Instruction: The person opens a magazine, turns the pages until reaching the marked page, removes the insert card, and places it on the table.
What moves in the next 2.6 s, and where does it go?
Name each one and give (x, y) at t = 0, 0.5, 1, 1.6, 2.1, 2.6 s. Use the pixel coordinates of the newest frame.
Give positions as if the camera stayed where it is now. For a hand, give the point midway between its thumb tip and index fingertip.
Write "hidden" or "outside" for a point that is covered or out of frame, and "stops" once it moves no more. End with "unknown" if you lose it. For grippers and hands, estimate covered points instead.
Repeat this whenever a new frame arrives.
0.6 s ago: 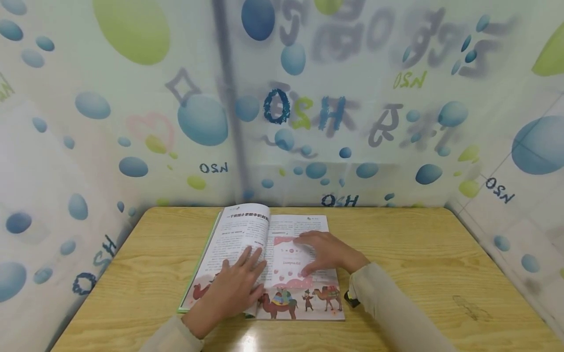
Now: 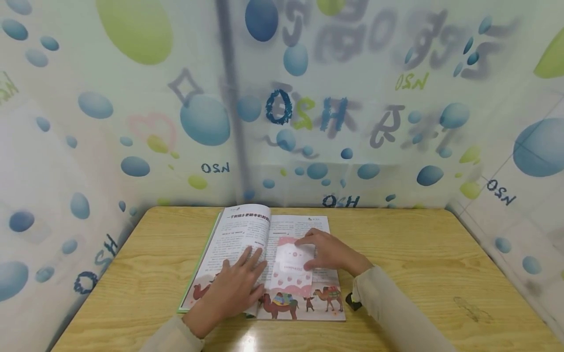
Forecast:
pink and white insert card: (293, 266) (292, 270) (302, 262) (347, 249) (366, 256) (364, 258)
right hand: (294, 257) (297, 252) (308, 239) (353, 226) (369, 232) (366, 240)

